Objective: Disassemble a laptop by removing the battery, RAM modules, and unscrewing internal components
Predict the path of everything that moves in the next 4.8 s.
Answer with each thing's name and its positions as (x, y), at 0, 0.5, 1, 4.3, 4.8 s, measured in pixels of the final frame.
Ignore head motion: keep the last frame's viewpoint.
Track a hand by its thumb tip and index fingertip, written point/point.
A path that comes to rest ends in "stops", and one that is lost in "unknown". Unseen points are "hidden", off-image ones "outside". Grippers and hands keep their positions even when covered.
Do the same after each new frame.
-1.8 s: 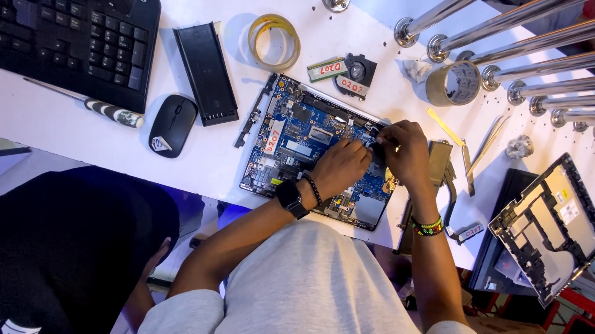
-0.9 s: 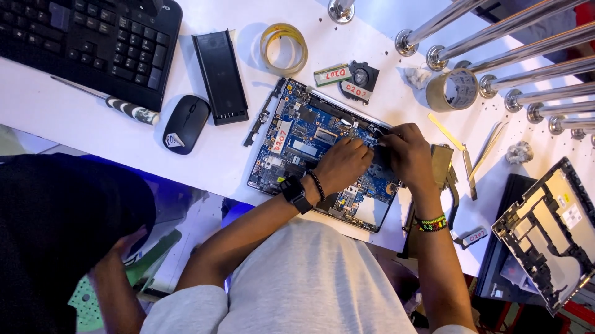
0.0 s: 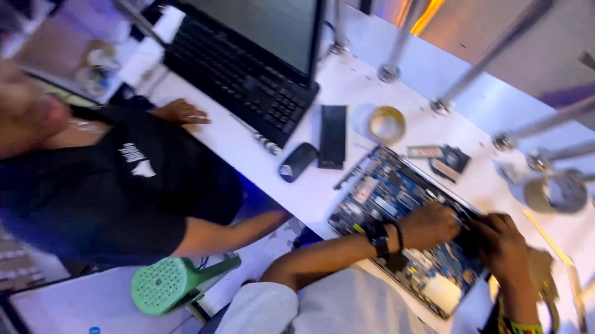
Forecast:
left hand: (450, 230)/(445, 234) (457, 232)/(459, 229) (457, 230)/(456, 228) (475, 219)/(475, 216) (473, 214)/(478, 203)

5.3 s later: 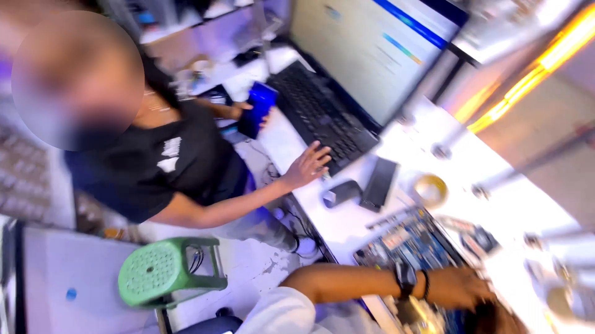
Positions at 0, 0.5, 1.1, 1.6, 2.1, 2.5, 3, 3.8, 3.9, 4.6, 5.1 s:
opened laptop with blue motherboard: (423, 269) (423, 269) (427, 307) (429, 299) (427, 299) stops
left hand: (474, 307)/(472, 307) (388, 257)/(391, 244) (365, 261)/(369, 256) (425, 238)/(439, 217) (420, 237)/(430, 226) (422, 245)/(426, 219) (440, 232)/(455, 207) (416, 229)/(418, 230) (418, 226)/(422, 225) (402, 221)/(410, 222) (412, 246)/(432, 234)
right hand: (476, 324)/(479, 305) outside outside (463, 324)/(475, 319) (474, 325)/(488, 322) (435, 255)/(452, 237) (436, 251)/(438, 246) (424, 239)/(425, 231) (419, 241)/(421, 233) (436, 255)/(437, 249) (431, 259)/(432, 252)

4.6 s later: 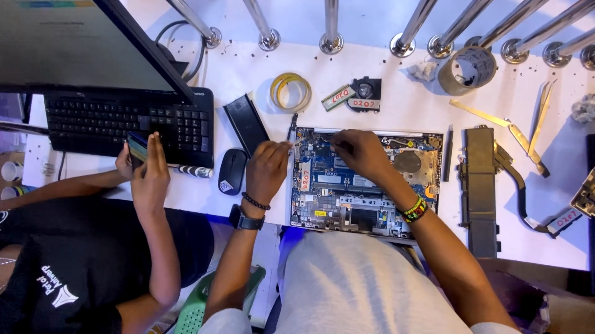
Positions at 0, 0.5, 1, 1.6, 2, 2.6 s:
opened laptop with blue motherboard: (364, 184) (364, 184) (364, 184) (324, 193) (314, 193) (375, 190)
left hand: (288, 151)/(293, 146) (319, 154)/(322, 131) (329, 173)/(325, 157) (313, 230)/(302, 211) (300, 236)/(295, 221) (346, 247)/(347, 228)
right hand: (337, 150)/(333, 144) (338, 152)/(334, 147) (339, 144)/(338, 137) (332, 156)/(329, 146) (318, 165)/(308, 159) (444, 232)/(457, 224)

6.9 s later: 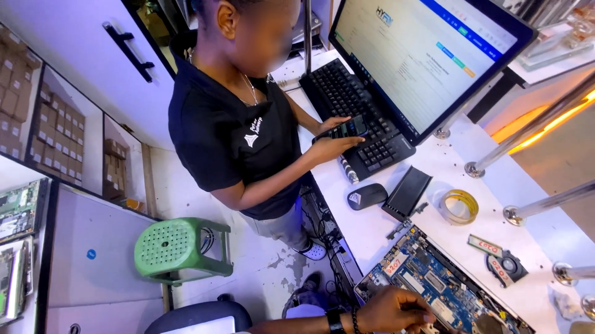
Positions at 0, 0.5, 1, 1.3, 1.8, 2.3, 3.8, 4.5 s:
slim black screwdriver: hidden hidden (432, 302) (442, 326) outside outside (423, 319) outside
left hand: (428, 313)/(430, 313) (406, 295)/(409, 287) (411, 299)/(411, 294) (413, 303)/(412, 295) (415, 318)/(414, 309) (412, 307)/(414, 304) (395, 275)/(371, 279) (427, 300)/(396, 317)

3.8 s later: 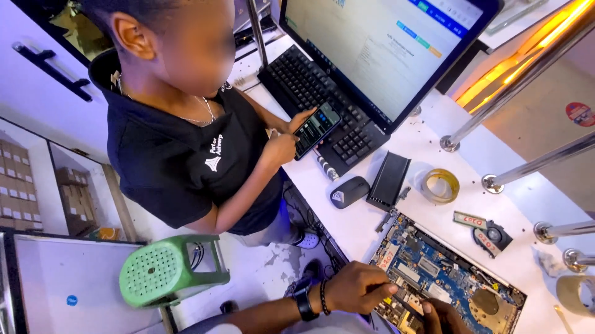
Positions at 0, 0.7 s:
slim black screwdriver: (428, 310) outside
left hand: (394, 287)/(371, 292) (430, 305)/(403, 325)
right hand: (424, 298)/(420, 303) (438, 320)/(424, 312)

